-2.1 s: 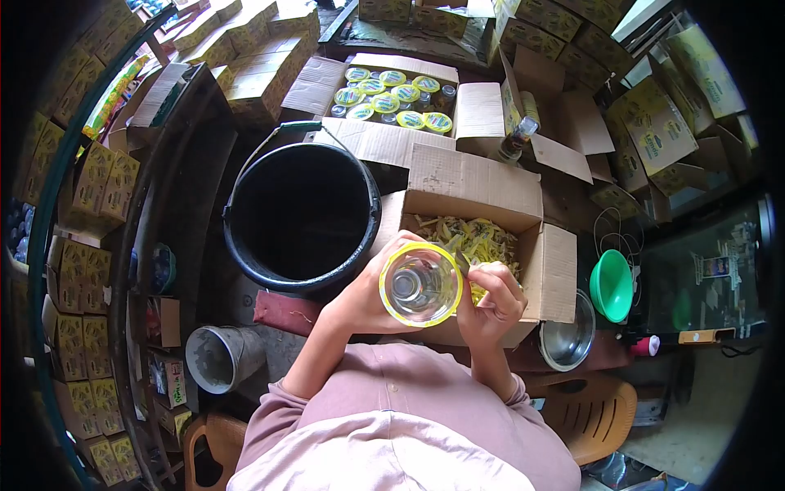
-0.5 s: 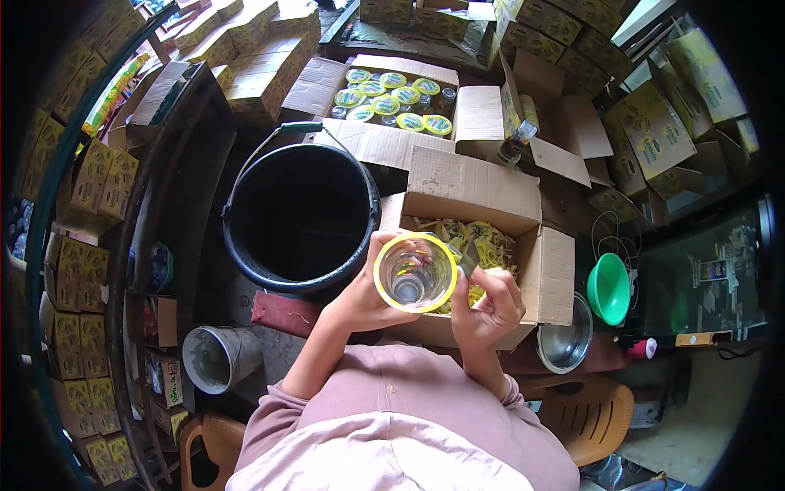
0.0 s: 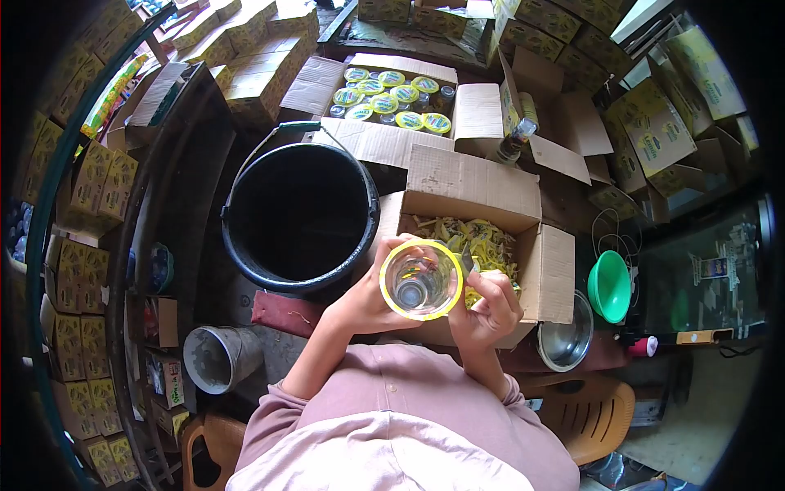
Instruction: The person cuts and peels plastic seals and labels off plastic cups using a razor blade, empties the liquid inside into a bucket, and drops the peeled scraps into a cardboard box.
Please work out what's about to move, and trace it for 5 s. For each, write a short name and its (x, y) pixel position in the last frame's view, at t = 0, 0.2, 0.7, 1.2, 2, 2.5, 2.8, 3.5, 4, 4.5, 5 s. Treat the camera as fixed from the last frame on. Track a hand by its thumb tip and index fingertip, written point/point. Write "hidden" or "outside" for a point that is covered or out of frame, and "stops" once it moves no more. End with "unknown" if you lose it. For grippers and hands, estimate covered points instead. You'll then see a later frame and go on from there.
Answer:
clear plastic cup with yellow rim: (421, 280) (420, 265) (418, 274) (422, 282) (417, 267) (425, 277) (426, 264) (428, 276) (422, 270) (429, 279) (418, 263)
left hand: (430, 316)/(421, 255) (425, 303)/(424, 241) (433, 307)/(429, 246) (433, 314)/(431, 254) (435, 294)/(408, 238) (437, 301)/(419, 243) (437, 297)/(419, 233) (425, 309)/(438, 249) (429, 302)/(418, 238) (434, 306)/(433, 248) (433, 300)/(429, 236)

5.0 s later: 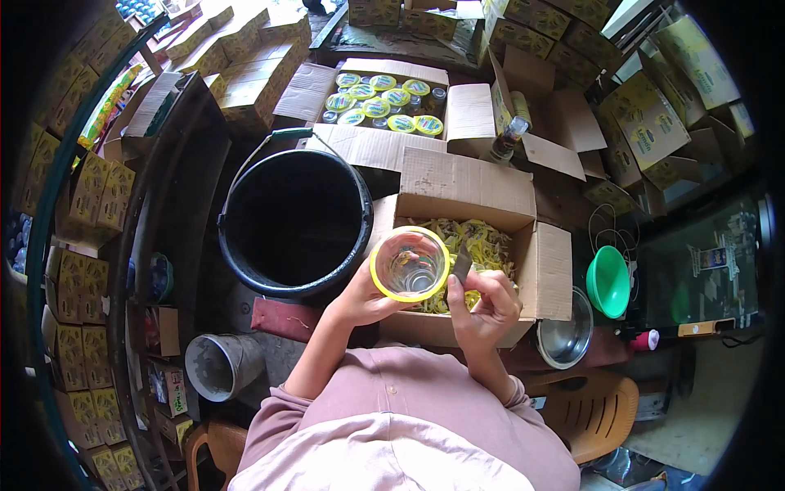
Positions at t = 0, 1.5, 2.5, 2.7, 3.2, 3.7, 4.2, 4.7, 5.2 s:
clear plastic cup with yellow rim: (410, 264) (421, 284) (419, 279) (419, 279) (423, 287) (420, 286) (417, 278) (396, 246) (391, 251)
flat metal razor blade: (461, 266) (439, 265) (443, 265) (443, 268) (451, 263) (455, 264) (453, 259) (481, 249) (460, 242)
left hand: (425, 300)/(419, 237) (423, 318)/(430, 258) (425, 303)/(424, 249) (427, 304)/(426, 249) (431, 312)/(434, 259) (429, 317)/(437, 261) (423, 314)/(417, 244) (411, 279)/(394, 211) (410, 292)/(381, 205)
right hand: (452, 281)/(461, 276) (460, 275)/(457, 269) (463, 273)/(460, 266) (464, 275)/(461, 269) (461, 271)/(462, 266) (455, 274)/(460, 267) (453, 271)/(459, 265) (474, 262)/(484, 254) (457, 262)/(465, 246)

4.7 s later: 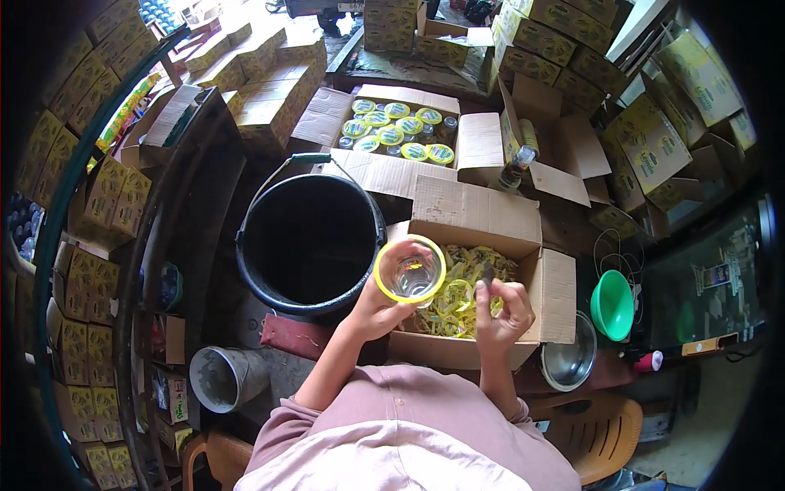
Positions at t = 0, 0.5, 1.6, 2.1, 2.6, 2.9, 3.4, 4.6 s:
clear plastic cup with yellow rim: (410, 270) (405, 274) (270, 255) (249, 258) (251, 256) (255, 255) (300, 247) (356, 256)
flat metal razor blade: (487, 274) (468, 268) (397, 303) (393, 312) stops
left hand: (422, 301)/(408, 237) (421, 312)/(397, 232) (268, 251)/(247, 230) (261, 253)/(229, 249) (260, 253)/(232, 245) (260, 251)/(230, 243) (273, 237)/(295, 232) (288, 292)/(269, 274)
right hand: (481, 286)/(490, 279) (465, 286)/(473, 271) (399, 311)/(415, 284) (398, 320)/(413, 292) (408, 307)/(423, 289) (462, 297)/(471, 280) (491, 320)/(500, 315) (381, 283)/(391, 249)

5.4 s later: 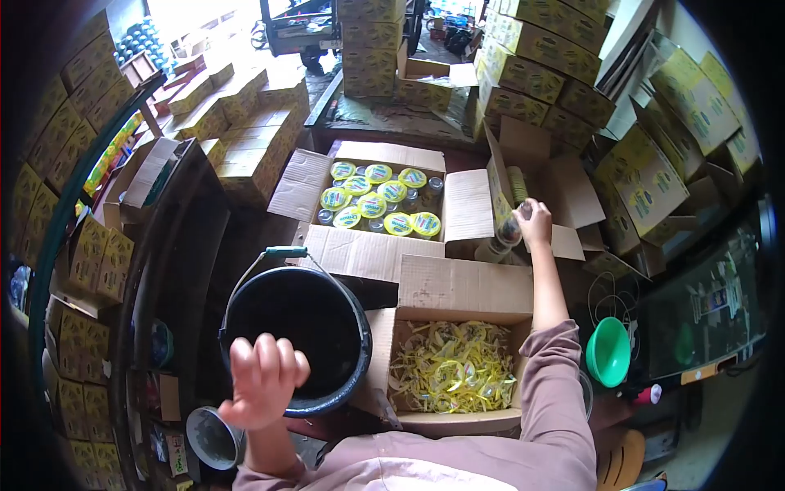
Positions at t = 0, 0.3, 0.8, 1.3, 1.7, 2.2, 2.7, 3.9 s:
flat metal razor blade: (386, 409) (386, 409) (386, 409) (386, 409) (385, 405) (382, 400) (382, 374) (292, 376)
plastic cup with yellow lemon seal: (424, 225) (424, 225) (424, 223) (440, 204) (362, 399) (283, 366) (293, 363) (296, 369)
left hand: (221, 415)/(250, 382) outside (195, 463)/(255, 460) (314, 369)/(295, 339) (387, 419)/(369, 367) (309, 376)/(268, 346) (315, 374)/(282, 348) (317, 382)/(285, 352)
right hand: (514, 213)/(526, 201) (506, 222)/(519, 210) (419, 232)/(427, 206) (435, 217)/(444, 181) (356, 436)/(343, 370) (385, 412)/(400, 382) (393, 391)/(390, 364) (326, 390)/(298, 374)

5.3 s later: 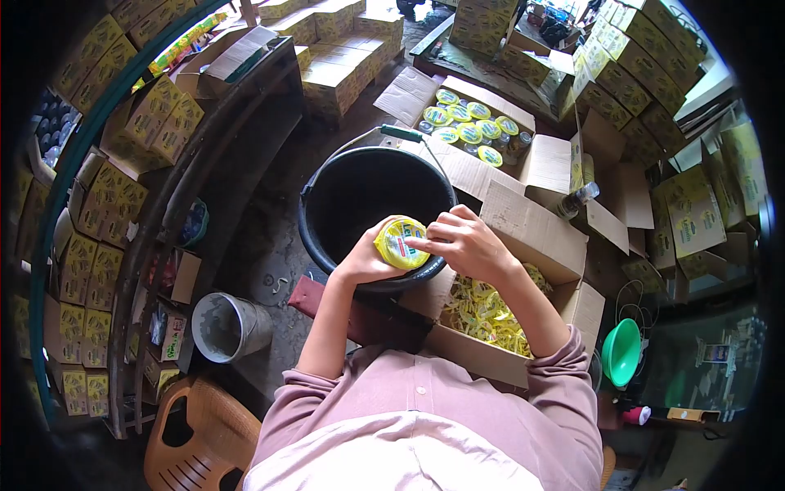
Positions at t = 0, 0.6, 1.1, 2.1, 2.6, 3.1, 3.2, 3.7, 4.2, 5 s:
flat metal razor blade: (401, 244) (403, 242) (414, 235) (507, 306) (517, 308) (513, 305) (513, 310) (510, 326) (506, 322) (515, 288)
plastic cup with yellow lemon seal: (402, 243) (405, 244) (404, 242) (351, 202) (354, 249) (352, 241) (354, 250) (358, 252) (359, 248) (391, 226)
left hand: (414, 270)/(415, 225) (415, 272)/(417, 227) (413, 263)/(412, 225) (358, 229)/(361, 211) (365, 277)/(359, 262) (362, 270)/(354, 250) (366, 272)/(357, 251) (365, 282)/(358, 252) (370, 279)/(358, 251) (403, 245)/(382, 191)
right hand: (436, 248)/(406, 247) (441, 243)/(413, 244) (445, 238)/(425, 237) (505, 319)/(515, 302) (513, 322)/(534, 302) (509, 319)/(530, 299) (508, 324)/(530, 304) (504, 339)/(526, 320) (500, 335)/(522, 315) (503, 307)/(522, 287)

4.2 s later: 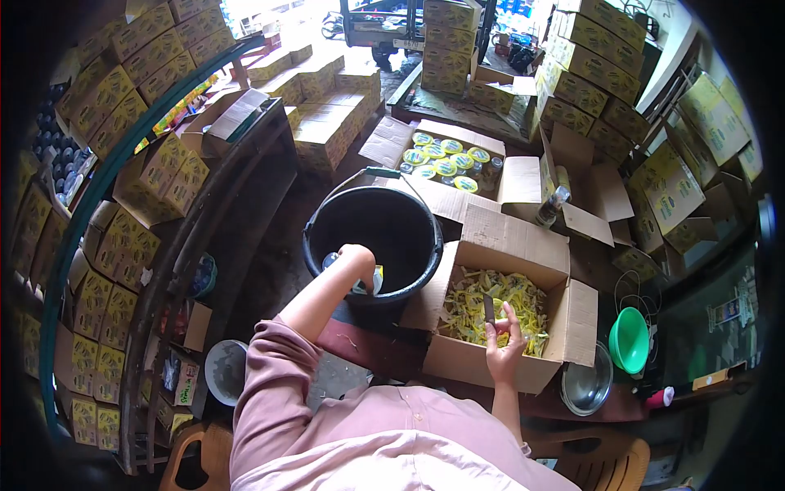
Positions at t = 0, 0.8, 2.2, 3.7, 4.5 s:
flat metal razor blade: (489, 309) (494, 283) (407, 239) (418, 243) (412, 245)
plastic cup with yellow lemon seal: (357, 273) (381, 249) (399, 242) (405, 247) (408, 256)
left hand: (368, 297)/(357, 277) (393, 262)/(371, 221) (412, 257)/(386, 231) (411, 266)/(403, 238) (412, 276)/(414, 250)
right hand: (489, 326)/(505, 304) (489, 303)/(504, 283) (440, 248)/(430, 233) (437, 244)/(425, 215) (436, 250)/(421, 221)

